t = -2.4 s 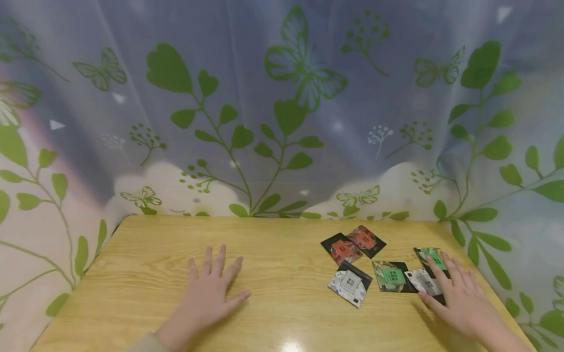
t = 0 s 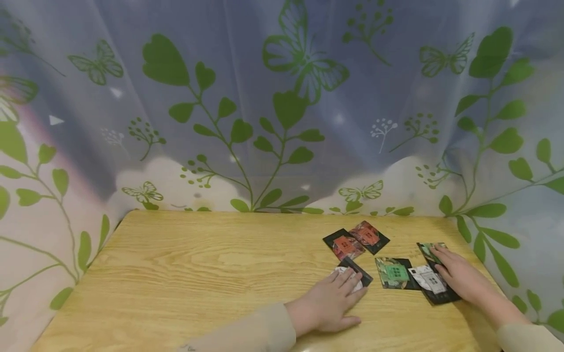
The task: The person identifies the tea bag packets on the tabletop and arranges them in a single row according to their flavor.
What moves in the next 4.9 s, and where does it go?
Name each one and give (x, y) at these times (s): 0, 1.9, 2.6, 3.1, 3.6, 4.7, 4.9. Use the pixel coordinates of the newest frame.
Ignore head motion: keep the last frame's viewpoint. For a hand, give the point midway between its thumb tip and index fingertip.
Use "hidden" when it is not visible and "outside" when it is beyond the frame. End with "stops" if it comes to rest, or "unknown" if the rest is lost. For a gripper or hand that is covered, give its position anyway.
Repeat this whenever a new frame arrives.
white and black tea packet: (352, 277) (262, 260) (258, 261) (251, 259) (231, 254) (213, 263) (215, 263)
left hand: (362, 296) (273, 269) (260, 252) (260, 259) (241, 250) (216, 254) (220, 260)

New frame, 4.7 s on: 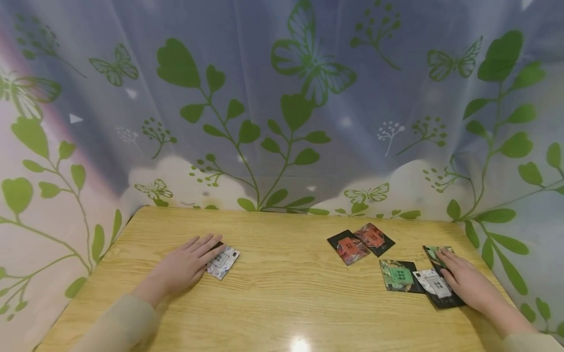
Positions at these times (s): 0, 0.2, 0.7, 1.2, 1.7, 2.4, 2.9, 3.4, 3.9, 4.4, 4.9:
white and black tea packet: (219, 260) (221, 260) (218, 251) (201, 250) (192, 252) stops
left hand: (222, 251) (226, 257) (228, 251) (215, 247) (203, 250) (200, 248) (205, 250) stops

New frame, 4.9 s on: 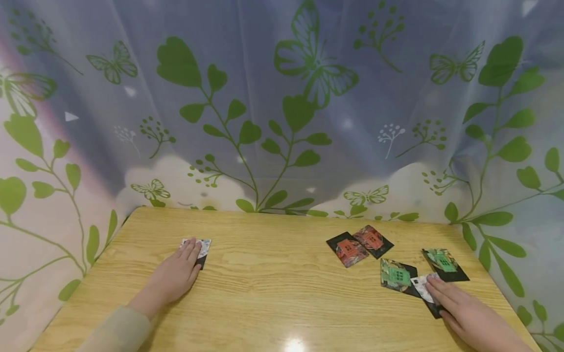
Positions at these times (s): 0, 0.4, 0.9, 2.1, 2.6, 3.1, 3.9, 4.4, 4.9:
white and black tea packet: (434, 295) (431, 306) (404, 313) (320, 278) (292, 265) (262, 259) (242, 256) stops
right hand: (423, 294) (414, 302) (388, 309) (312, 276) (286, 265) (258, 257) (241, 248) (243, 251) (238, 255)

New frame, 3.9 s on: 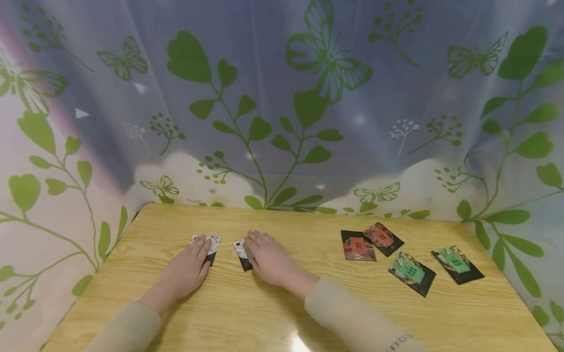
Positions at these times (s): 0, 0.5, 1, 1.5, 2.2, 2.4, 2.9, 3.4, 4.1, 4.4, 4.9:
right hand: (250, 245) (252, 249) (247, 252) (245, 251) (249, 245) (265, 241) (311, 233) (359, 238) (404, 256) (408, 263) (403, 269)

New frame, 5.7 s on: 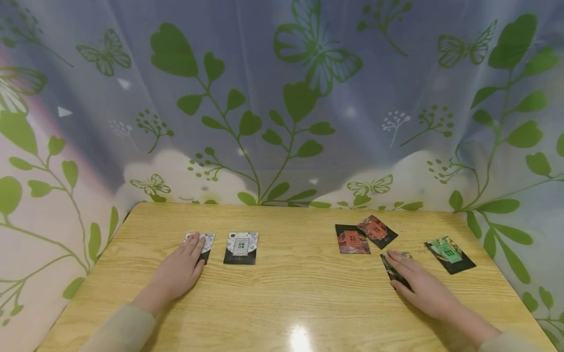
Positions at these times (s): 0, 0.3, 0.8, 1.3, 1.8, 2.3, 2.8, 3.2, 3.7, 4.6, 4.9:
green and black tea packet: (401, 269) (391, 274) (354, 276) (326, 268) (304, 258) (290, 251) (285, 248) stops
right hand: (380, 263) (370, 266) (339, 270) (313, 264) (292, 254) (279, 248) (274, 244) (272, 245) (272, 244) (351, 224) (388, 227)

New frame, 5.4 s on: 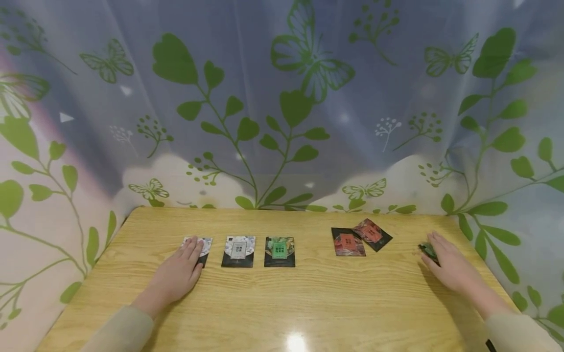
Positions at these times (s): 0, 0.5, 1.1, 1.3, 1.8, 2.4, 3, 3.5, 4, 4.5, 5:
green and black tea packet: (442, 256) (441, 257) (431, 266) (422, 272) (391, 282) (345, 282) (325, 267) (325, 260) (326, 257) stops
right hand: (416, 241) (427, 251) (417, 265) (407, 272) (379, 283) (337, 280) (317, 268) (320, 260) (318, 255) stops

